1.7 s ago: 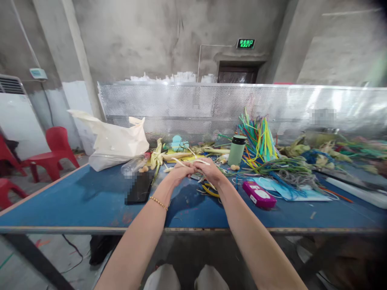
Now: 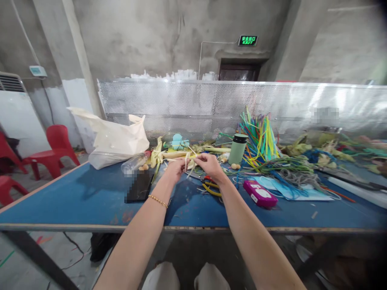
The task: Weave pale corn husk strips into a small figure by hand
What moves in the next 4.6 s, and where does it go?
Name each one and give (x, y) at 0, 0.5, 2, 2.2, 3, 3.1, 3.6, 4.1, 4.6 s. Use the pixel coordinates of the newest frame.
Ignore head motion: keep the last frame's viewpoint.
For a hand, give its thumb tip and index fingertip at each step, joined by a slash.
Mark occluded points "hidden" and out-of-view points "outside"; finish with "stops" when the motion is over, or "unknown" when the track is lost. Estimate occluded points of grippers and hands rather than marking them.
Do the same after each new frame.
pale woven corn husk strips: (191, 162) (195, 160) (192, 163) (191, 162) (198, 163) (199, 163) (193, 162) stops
left hand: (195, 160)/(188, 162) (194, 164)/(192, 163) (194, 165)/(192, 167) (197, 162)/(192, 165) (199, 169)/(195, 170) (199, 169)/(196, 169) (196, 165)/(194, 165) (194, 162)/(190, 162) (195, 164)/(193, 163)
right hand: (194, 160)/(195, 163) (196, 165)/(197, 165) (195, 165)/(199, 172) (193, 163)/(193, 170) (194, 157)/(201, 164) (196, 154)/(202, 163) (193, 162)/(196, 164) stops

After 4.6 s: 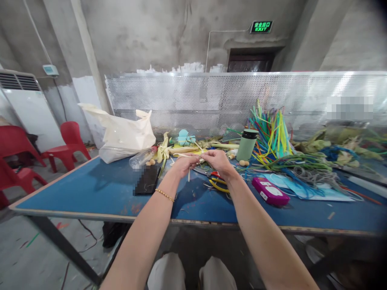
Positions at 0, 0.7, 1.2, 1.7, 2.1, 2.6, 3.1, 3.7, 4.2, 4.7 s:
left hand: (201, 160)/(199, 159) (202, 157)/(194, 159) (202, 157)/(196, 158) (199, 154)/(199, 156) (197, 149)/(194, 153) (201, 156)/(200, 151) (203, 159)/(200, 158) (204, 159)/(201, 159) stops
right hand: (200, 155)/(203, 160) (199, 156)/(204, 161) (199, 156)/(205, 162) (202, 149)/(205, 158) (197, 158)/(202, 163) (200, 152)/(199, 154) (206, 147)/(210, 154) (212, 143)/(215, 151) (200, 152)/(205, 157) (201, 155)/(203, 155)

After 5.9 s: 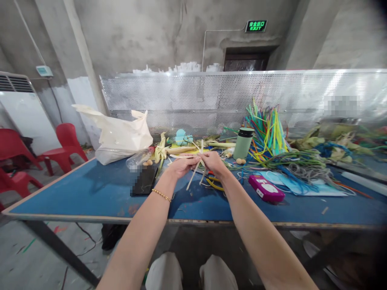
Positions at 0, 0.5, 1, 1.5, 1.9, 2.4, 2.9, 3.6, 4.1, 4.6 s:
left hand: (203, 160)/(197, 161) (196, 156)/(195, 155) unknown
right hand: (197, 154)/(204, 164) (194, 156)/(198, 160) (195, 155)/(198, 156) (194, 153)/(198, 156) (197, 152)/(200, 155) (195, 154)/(200, 156) (196, 155)/(200, 160) (197, 151)/(200, 155) (200, 148)/(203, 154) (200, 149)/(203, 152)

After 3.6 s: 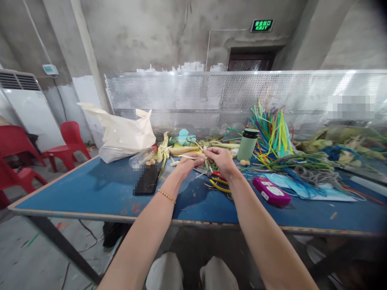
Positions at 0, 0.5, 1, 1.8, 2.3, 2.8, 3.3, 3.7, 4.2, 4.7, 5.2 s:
left hand: (208, 161)/(203, 163) (208, 161)/(205, 159) (207, 159)/(205, 157) (201, 151)/(197, 151) (205, 153)/(202, 154) (199, 152)/(195, 152) (199, 150)/(196, 149) (199, 151)/(195, 150) (204, 155)/(202, 154) (207, 157)/(202, 158) (204, 160)/(204, 160)
right hand: (201, 151)/(204, 155) (204, 148)/(206, 155) (204, 149)/(207, 152) (204, 145)/(204, 155) (201, 152)/(203, 156) (195, 156)/(199, 161) (199, 148)/(199, 155) (195, 154)/(199, 158) (200, 149)/(204, 152) (206, 148)/(208, 152) (203, 152)/(205, 154)

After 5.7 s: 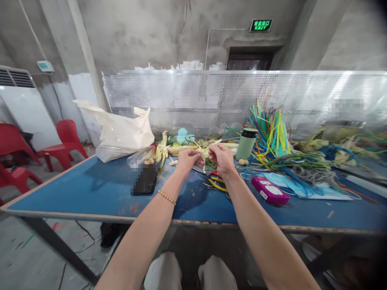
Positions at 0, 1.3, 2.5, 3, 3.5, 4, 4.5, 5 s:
pale woven corn husk strips: (204, 153) (196, 153) (202, 152) (203, 154) (202, 153) (202, 154) stops
right hand: (208, 146)/(212, 151) (193, 153)/(195, 156) (200, 152)/(203, 154) (206, 146)/(204, 152) (202, 153)/(205, 157) (201, 155)/(205, 158) stops

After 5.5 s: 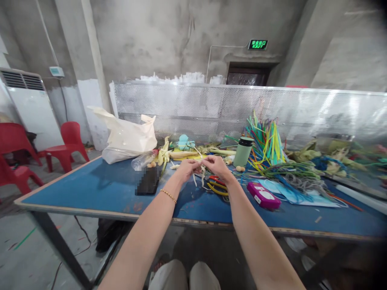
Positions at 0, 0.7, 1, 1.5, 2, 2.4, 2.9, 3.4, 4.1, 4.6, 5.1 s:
left hand: (205, 163)/(200, 167) (207, 165)/(200, 168) (206, 165)/(201, 167) (194, 149)/(199, 155) (200, 156)/(197, 155) (204, 159)/(201, 158) (203, 160)/(198, 159) (204, 160)/(199, 161) (202, 161)/(199, 163) (202, 163)/(200, 162) (201, 165)/(200, 163)
right hand: (201, 161)/(204, 166) (203, 162)/(202, 160) (202, 162)/(201, 161) (205, 154)/(206, 162) (196, 161)/(199, 167) (202, 155)/(202, 160) (199, 159)/(202, 164) stops

